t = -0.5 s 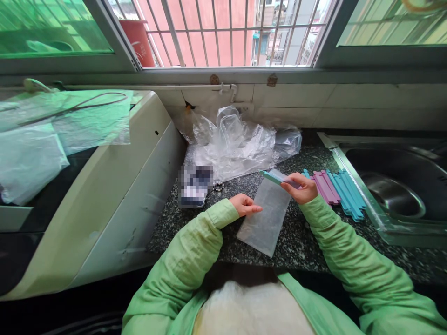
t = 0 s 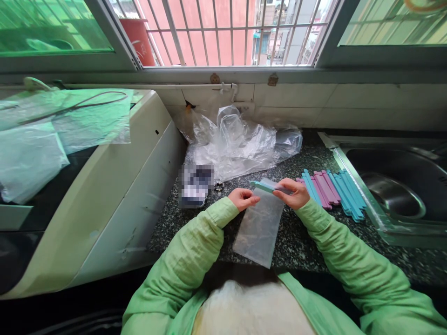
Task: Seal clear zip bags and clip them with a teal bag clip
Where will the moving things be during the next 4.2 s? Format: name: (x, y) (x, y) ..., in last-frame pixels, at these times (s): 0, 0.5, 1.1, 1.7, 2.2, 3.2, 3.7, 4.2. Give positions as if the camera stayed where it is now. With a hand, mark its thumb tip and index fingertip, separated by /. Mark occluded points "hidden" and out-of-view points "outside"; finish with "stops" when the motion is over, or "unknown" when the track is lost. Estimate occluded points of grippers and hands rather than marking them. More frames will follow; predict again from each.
small clear zip bag: (260, 223) (260, 226) (257, 218) (260, 213) (256, 206) (254, 200) stops
teal bag clip: (270, 190) (269, 190) (257, 185) (255, 182) (249, 175) (244, 170) stops
left hand: (262, 199)/(251, 204) (263, 200)/(249, 204) (255, 187)/(247, 188) (252, 183)/(241, 189) (245, 178)/(238, 180) (240, 175)/(233, 179) stops
right hand: (273, 191)/(276, 192) (272, 192)/(273, 193) (268, 190)/(268, 183) (268, 190)/(270, 194) (267, 192)/(269, 197) (266, 193)/(267, 199) (266, 193)/(268, 199) (270, 198)/(273, 202)

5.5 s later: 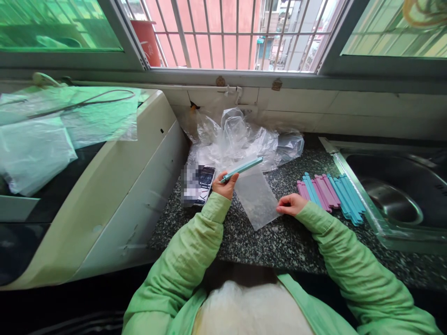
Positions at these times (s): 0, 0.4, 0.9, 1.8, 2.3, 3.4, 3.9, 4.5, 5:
small clear zip bag: (256, 195) (259, 210) (275, 214) (321, 155) hidden (314, 159) stops
teal bag clip: (242, 168) (254, 179) (282, 183) (330, 146) hidden (324, 150) stops
large clear zip bag: (285, 146) (285, 146) (285, 146) (285, 146) (285, 146) (315, 124) (310, 143) (280, 163) (279, 165)
left hand: (240, 173)/(231, 176) (250, 182)/(242, 183) (280, 187)/(270, 184) (298, 161)/(296, 163) (298, 154)/(293, 157) (312, 149)/(305, 154) (263, 171)/(255, 166) (239, 174)/(238, 182) (235, 175)/(234, 182)
right hand: (274, 210)/(279, 213) (281, 187)/(281, 177) (294, 189)/(296, 188) (334, 156)/(340, 157) unknown

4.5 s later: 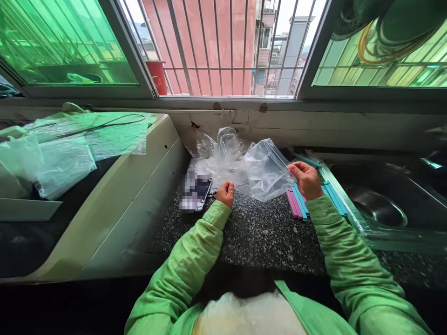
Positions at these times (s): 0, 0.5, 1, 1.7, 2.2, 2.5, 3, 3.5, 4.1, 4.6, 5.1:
large clear zip bag: (266, 170) (267, 174) (266, 175) (261, 178) (262, 180) (264, 182) (266, 182) (265, 179) (266, 176) (269, 175) (271, 172)
left hand: (233, 183)/(232, 190) (229, 183)/(229, 190) (228, 182)/(227, 189) (226, 182)/(226, 189) (229, 183)/(228, 190) (231, 185)/(229, 186) (236, 192)/(233, 191) (238, 190)/(235, 188) (237, 183)/(234, 179) (239, 175)/(237, 170) (243, 164)/(241, 160)
right hand: (289, 166)/(290, 167) (301, 166)/(302, 167) (298, 168)/(300, 169) (278, 198)/(278, 197) (289, 197)/(289, 197) (299, 189)/(298, 189) (302, 184)/(302, 183) (301, 184)/(301, 183) (299, 185)/(300, 185) (301, 185)/(301, 185) (302, 185)/(303, 184)

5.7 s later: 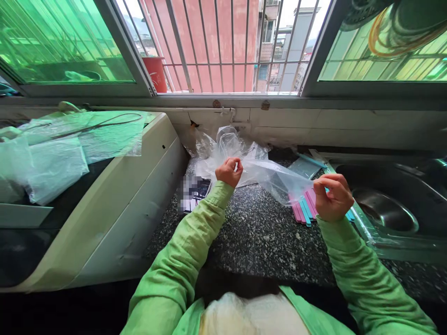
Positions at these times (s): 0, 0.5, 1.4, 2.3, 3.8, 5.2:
large clear zip bag: (278, 180) (269, 190) (263, 208) (259, 220) (262, 226) (257, 219)
left hand: (238, 162)/(240, 162) (226, 204)/(226, 206) (239, 200)/(238, 204) (230, 241)/(236, 238) (210, 255)/(214, 253) (229, 265)/(228, 251)
right hand: (314, 183)/(314, 184) (291, 161)/(295, 166) (286, 183)/(286, 183) (298, 217)/(298, 222) (322, 217)/(319, 224) (299, 239)/(299, 231)

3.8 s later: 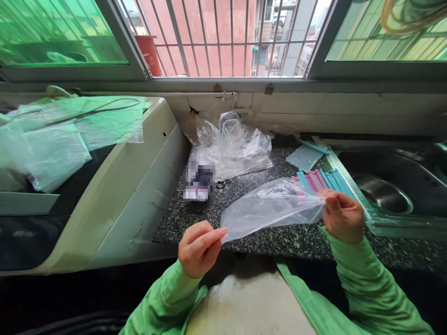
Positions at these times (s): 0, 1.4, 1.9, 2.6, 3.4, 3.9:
large clear zip bag: (271, 207) (263, 204) (264, 202) (269, 201) (260, 203) (262, 207)
left hand: (221, 236)/(226, 232) (237, 245)/(236, 233) (234, 242)/(238, 239) (230, 232)/(233, 231) (227, 234)/(229, 231) (228, 241)/(229, 239)
right hand: (330, 197)/(325, 205) (304, 220)/(303, 214) (303, 216)/(304, 219) (313, 212)/(314, 212) (305, 219)/(301, 218) (306, 225)/(304, 224)

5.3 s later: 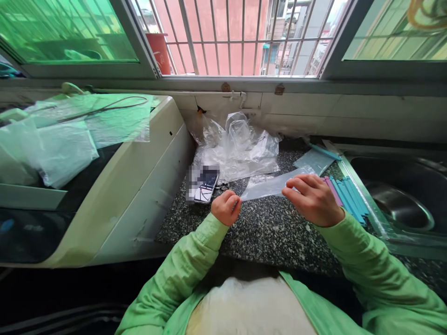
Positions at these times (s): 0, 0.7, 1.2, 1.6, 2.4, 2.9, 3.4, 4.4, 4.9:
large clear zip bag: (271, 185) (267, 187) (269, 188) (270, 189) (271, 189) (269, 191) (263, 193) (257, 195) (255, 196)
left hand: (240, 200)/(239, 202) (245, 206)/(242, 206) (246, 206)/(243, 208) (258, 210)/(255, 204) (249, 204)/(252, 203) (249, 204)/(251, 202) stops
right hand: (288, 190)/(284, 193) (277, 200)/(276, 202) (279, 201)/(280, 205) (278, 202)/(281, 206) (297, 194)/(297, 198) (298, 199)/(295, 201) (287, 206)/(286, 208) (277, 213)/(276, 216) (276, 209)/(272, 209)

